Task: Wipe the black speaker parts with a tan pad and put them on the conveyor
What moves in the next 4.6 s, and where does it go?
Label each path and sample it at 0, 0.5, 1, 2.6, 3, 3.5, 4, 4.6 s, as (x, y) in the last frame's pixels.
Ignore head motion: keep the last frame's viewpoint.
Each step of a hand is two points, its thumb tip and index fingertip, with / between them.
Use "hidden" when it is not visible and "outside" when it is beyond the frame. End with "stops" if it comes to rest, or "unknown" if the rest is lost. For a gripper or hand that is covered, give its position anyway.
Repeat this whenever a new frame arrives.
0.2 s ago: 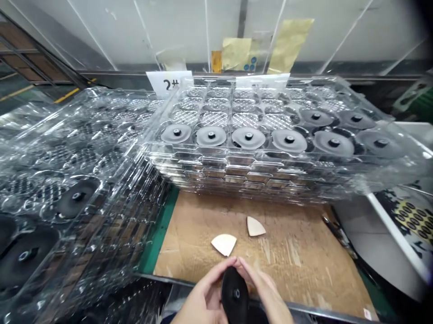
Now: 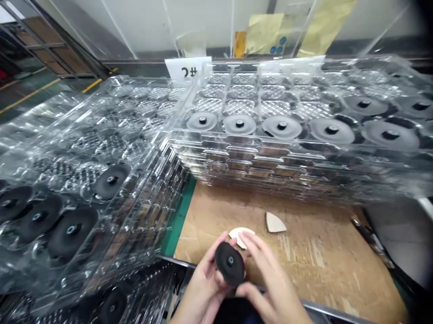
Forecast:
black round speaker part: (230, 263) (211, 246) (232, 259) (237, 269) (225, 250) (245, 287) (263, 308) (265, 296)
tan wedge-shaped pad: (242, 236) (240, 235) (222, 281) (244, 226) (251, 256) (241, 251) (253, 299) (303, 262)
left hand: (224, 273)/(225, 236) (205, 255)/(210, 229) (235, 278)/(233, 235) (231, 280)/(240, 241) (215, 253)/(222, 226) (250, 278)/(244, 241) (268, 294)/(265, 266) (271, 304)/(270, 263)
right hand: (239, 276)/(244, 233) (237, 245)/(231, 230) (241, 291)/(226, 267) (254, 241)/(240, 228) (253, 255)/(244, 244) (259, 282)/(243, 255) (286, 315)/(259, 313) (301, 270)/(291, 248)

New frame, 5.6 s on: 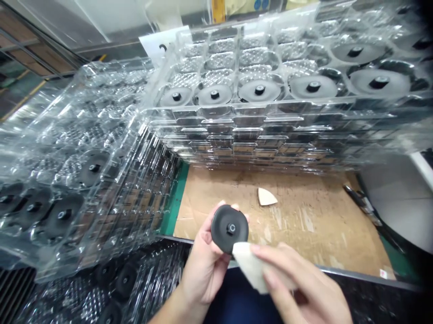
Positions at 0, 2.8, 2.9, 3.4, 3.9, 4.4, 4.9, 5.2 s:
black round speaker part: (230, 229) (227, 258) (225, 239) (223, 222) (224, 229) (226, 237) (238, 235) (229, 237)
tan wedge-shaped pad: hidden (202, 238) (225, 228) (264, 220) (204, 238) (224, 226) (237, 219) (243, 216)
left hand: (231, 239)/(222, 205) (223, 243)/(224, 216) (217, 240)/(219, 214) (208, 227)/(216, 206) unknown

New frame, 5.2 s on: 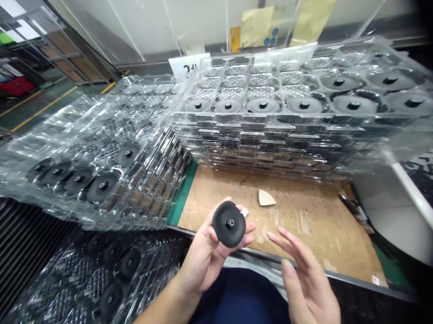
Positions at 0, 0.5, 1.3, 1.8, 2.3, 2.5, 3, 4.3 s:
black round speaker part: (229, 224) (237, 231) (260, 202) (254, 194) (296, 73) (290, 90) stops
left hand: (216, 232)/(226, 203) (242, 250)/(228, 216) (264, 199)/(261, 209) (264, 200)/(267, 190) (314, 58)/(300, 65) (304, 71)/(297, 69) (193, 196)/(205, 183) (212, 202)/(215, 195)
right hand: (281, 266)/(282, 238) (293, 256)/(289, 243) (284, 188)/(268, 194) (272, 192)/(259, 190) (279, 181)/(263, 182) (279, 180)/(264, 180) (282, 179)/(270, 179) (298, 83)/(308, 84)

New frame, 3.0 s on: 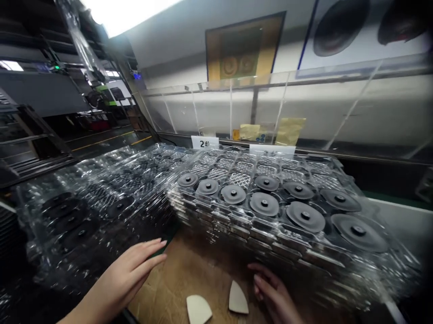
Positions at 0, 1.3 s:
left hand: (150, 270)/(168, 256) (179, 280)/(185, 271)
right hand: (255, 277)/(247, 269) (271, 179)/(281, 180)

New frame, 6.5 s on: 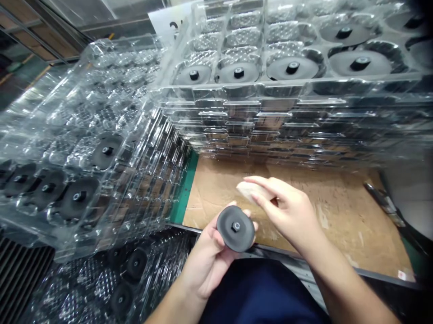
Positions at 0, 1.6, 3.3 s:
tan wedge-shaped pad: (252, 192) (254, 250) (241, 204)
black round speaker part: (236, 228) (246, 257) (243, 230)
left hand: (229, 230)/(236, 209) (259, 251)/(258, 216) (231, 228)/(253, 221)
right hand: (253, 205)/(242, 193) (277, 264)/(247, 258) (261, 217)/(241, 206)

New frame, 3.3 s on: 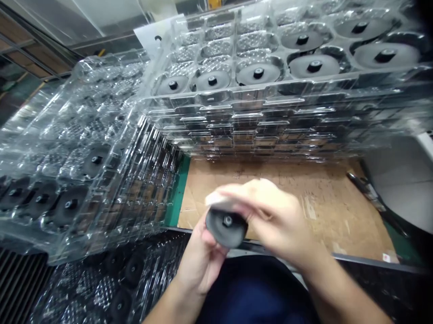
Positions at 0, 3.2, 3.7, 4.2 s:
tan wedge-shaped pad: (219, 199) (231, 252) (243, 213) (228, 208)
black round speaker part: (227, 224) (224, 227) (236, 237) hidden
left hand: (213, 223)/(238, 216) (225, 243)/(224, 204) (223, 251)/(231, 209) unknown
right hand: (237, 210)/(219, 201) (234, 246)/(214, 232) (268, 248)/(245, 226) (254, 223)/(233, 217)

